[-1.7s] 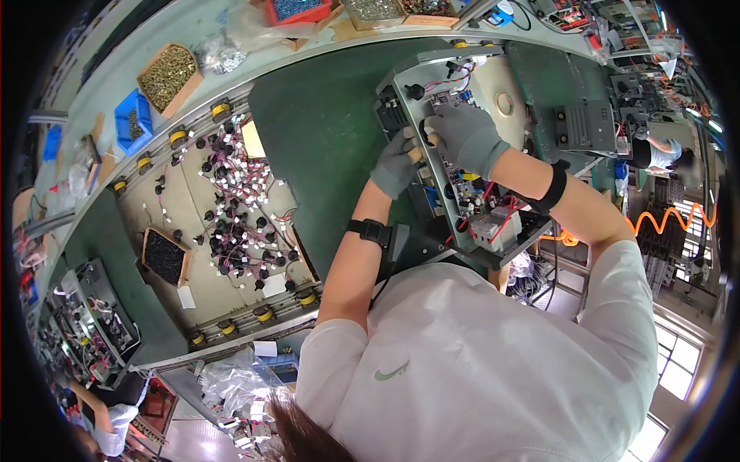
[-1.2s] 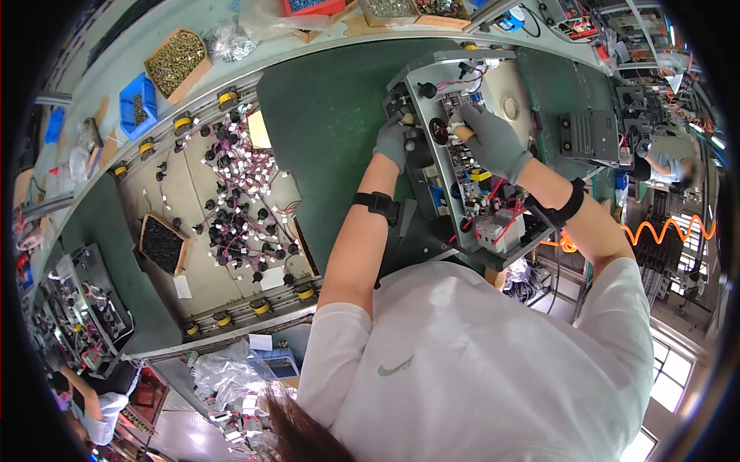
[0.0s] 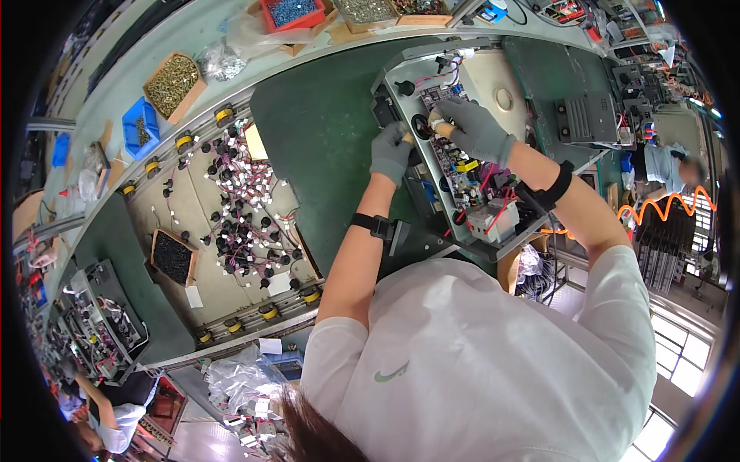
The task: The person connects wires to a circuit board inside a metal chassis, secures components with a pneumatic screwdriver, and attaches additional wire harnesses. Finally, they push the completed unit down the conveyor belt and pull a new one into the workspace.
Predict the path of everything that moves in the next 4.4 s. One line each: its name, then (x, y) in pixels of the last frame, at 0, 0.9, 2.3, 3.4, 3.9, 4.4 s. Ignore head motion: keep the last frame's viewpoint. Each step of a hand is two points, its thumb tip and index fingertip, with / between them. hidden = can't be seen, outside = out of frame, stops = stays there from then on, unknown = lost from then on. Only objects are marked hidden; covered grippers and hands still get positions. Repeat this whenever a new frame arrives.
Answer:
open metal chassis with circuit boards: (451, 154) (457, 149) (460, 142) (461, 141) (466, 145) (461, 151)
left hand: (408, 139)/(407, 124) (410, 138)/(401, 119) (403, 140)/(402, 132) (427, 149)/(419, 134) (432, 146)/(431, 128) (400, 112)/(401, 98)
right hand: (442, 127)/(438, 118) (426, 145)/(426, 136) (482, 106)/(479, 102) (472, 106)/(473, 100) (470, 108)/(471, 102) (475, 154)/(462, 125)

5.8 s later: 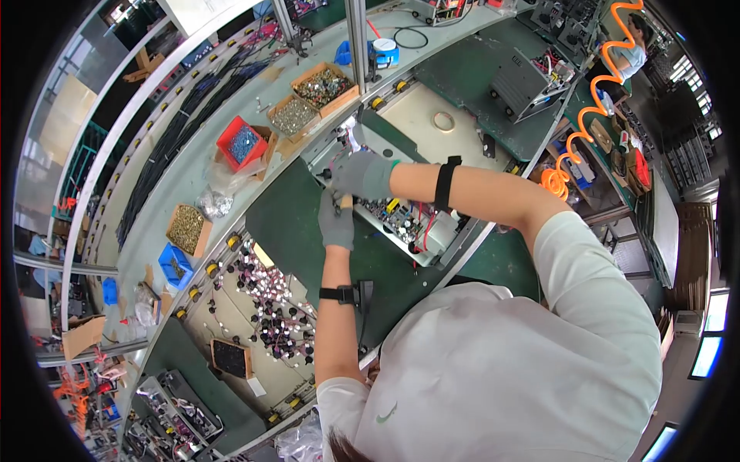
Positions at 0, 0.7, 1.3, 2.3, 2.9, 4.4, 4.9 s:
open metal chassis with circuit boards: (382, 196) (382, 194) (385, 187) (391, 186) (392, 186) stops
left hand: (346, 195)/(333, 184) (343, 184)/(335, 182) (350, 182)/(346, 176) (349, 181)/(346, 175) (352, 181)/(351, 174) (346, 182)/(349, 169) (352, 178)/(352, 169)
right hand: (350, 190)/(345, 188) (390, 188)/(368, 180) (415, 200)/(392, 179) (450, 189)/(454, 190) stops

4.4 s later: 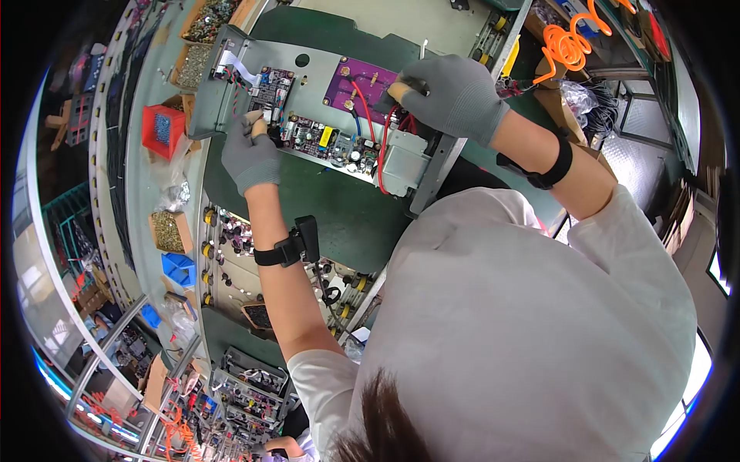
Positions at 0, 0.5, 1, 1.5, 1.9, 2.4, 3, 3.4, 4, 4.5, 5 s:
open metal chassis with circuit boards: (320, 114) (324, 112) (322, 112) (319, 109) (322, 106) (322, 107) (310, 103) (300, 98) stops
left hand: (261, 129)/(258, 112) (266, 121)/(261, 109) (270, 117)/(268, 110) (270, 117)/(259, 120) (268, 121)/(256, 114) (269, 125)/(253, 117) (268, 120)/(249, 123) (274, 127)/(249, 122) (274, 126)/(251, 123) (272, 127)/(268, 135) (273, 114)/(265, 128)
right hand: (402, 93)/(410, 83) (399, 90)/(416, 89) (398, 90)/(415, 89) (396, 93)/(410, 90) (403, 94)/(412, 91) (400, 95)/(410, 94) (414, 118)/(399, 93) (411, 110)/(384, 85) (415, 116)/(390, 88) (410, 111)/(381, 85) (413, 104)/(376, 89)

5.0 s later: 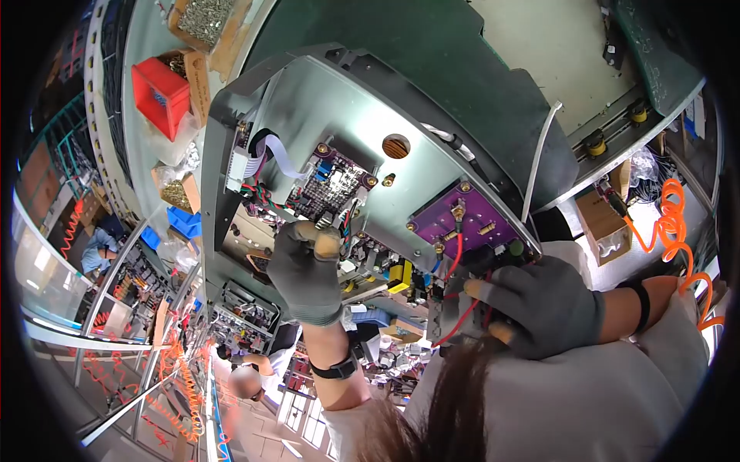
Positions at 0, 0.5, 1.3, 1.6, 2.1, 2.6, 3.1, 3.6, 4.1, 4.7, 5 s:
open metal chassis with circuit boards: (379, 219) (380, 195) (394, 224) (392, 217) (392, 221) (393, 222) (393, 219) (394, 219) (391, 222) (395, 241) (395, 241)
left hand: (332, 232)/(315, 231) (328, 221)/(318, 222) (496, 362)/(499, 360) (498, 354)/(499, 353) (500, 356)/(496, 352) (499, 354)/(493, 352) (497, 350)/(493, 349) (497, 350)/(493, 348) (498, 355)/(493, 357) (407, 376)/(392, 376) (462, 344)/(451, 318)
right hand: (501, 324)/(480, 287) (565, 178)/(561, 182) (558, 213)/(547, 192) (542, 236)/(525, 216) (535, 234)/(527, 230) (534, 220)/(529, 217) (534, 229)/(530, 223) (526, 230)/(523, 225) (527, 239)/(515, 223) (550, 272)/(539, 270) (548, 257)/(538, 253)

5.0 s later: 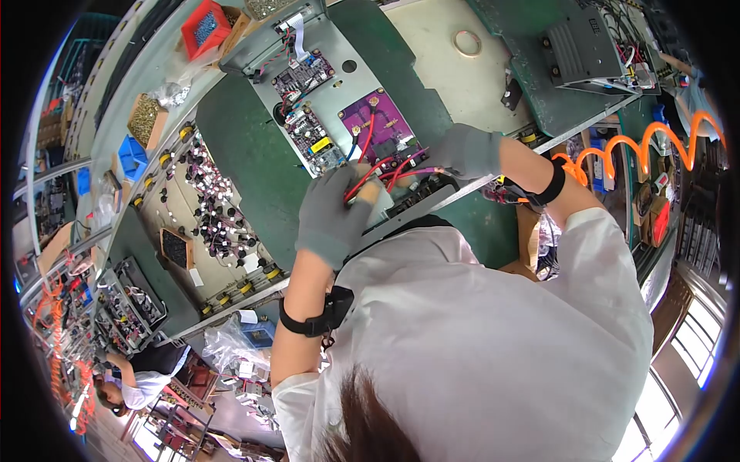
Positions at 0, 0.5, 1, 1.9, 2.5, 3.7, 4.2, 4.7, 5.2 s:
open metal chassis with circuit boards: (332, 118) (332, 118) (332, 118) (332, 118) (332, 118) (331, 122) (311, 129) (317, 125) (365, 99)
green conveyor pallet: (266, 165) (266, 165) (266, 165) (266, 165) (266, 165) (266, 165) (266, 165) (256, 165) (286, 149)
thick white cable: hidden (434, 159) (456, 140) (360, 101) hidden (408, 107) (397, 112) (502, 47) (502, 47)
left hand: (372, 191)/(363, 173) (381, 177)/(390, 155) (399, 170)/(391, 162) (380, 191)/(376, 164) (315, 171)/(310, 156) (339, 243)/(326, 206) (341, 248)/(327, 203) (354, 248)/(335, 190) (401, 221)/(393, 181)
right hand: (444, 168)/(435, 168) (444, 164)/(431, 154) (451, 157)/(440, 156) (357, 110)/(357, 120) (322, 137)/(343, 138) (340, 117)/(344, 115) (330, 130)/(340, 125) (349, 239)/(355, 228) (412, 183)/(416, 178)

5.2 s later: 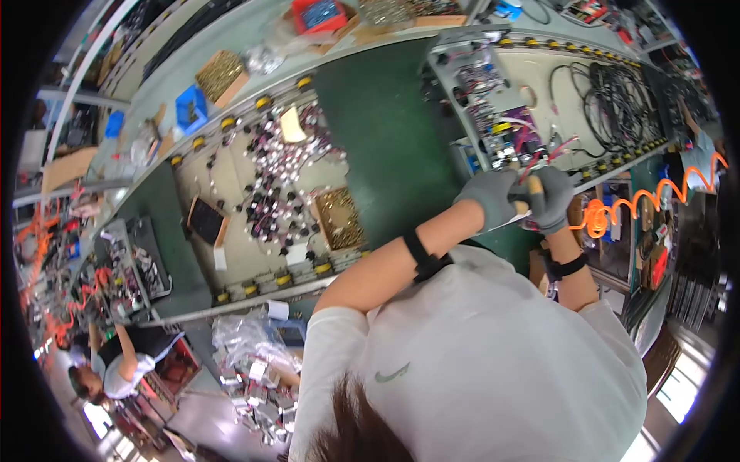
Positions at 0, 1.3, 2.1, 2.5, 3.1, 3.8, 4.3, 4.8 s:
open metal chassis with circuit boards: (497, 115) (573, 114) (572, 112) (573, 111) (552, 104) (491, 115) stops
green conveyor pallet: (405, 139) (494, 127) (491, 127) (483, 121) (467, 120) (400, 126) (395, 142) (395, 142)
red and blue wire harness with white connectors: hidden hidden hidden (331, 140) (334, 164) (440, 189) (438, 190) (437, 200)
left hand: (521, 209)/(511, 181) (300, 189)/(297, 185) (339, 138)/(329, 133) (342, 146)/(332, 144) (339, 161)/(348, 166) (445, 195)/(452, 191) (433, 199)/(441, 189) (444, 206)/(436, 191)
right hand: (534, 181)/(534, 179) (613, 154)/(614, 147) (609, 151)/(610, 146) (608, 149)/(610, 144) (587, 147)/(586, 154) (505, 191)/(507, 187) (505, 166)/(482, 177) (472, 214)/(475, 205)

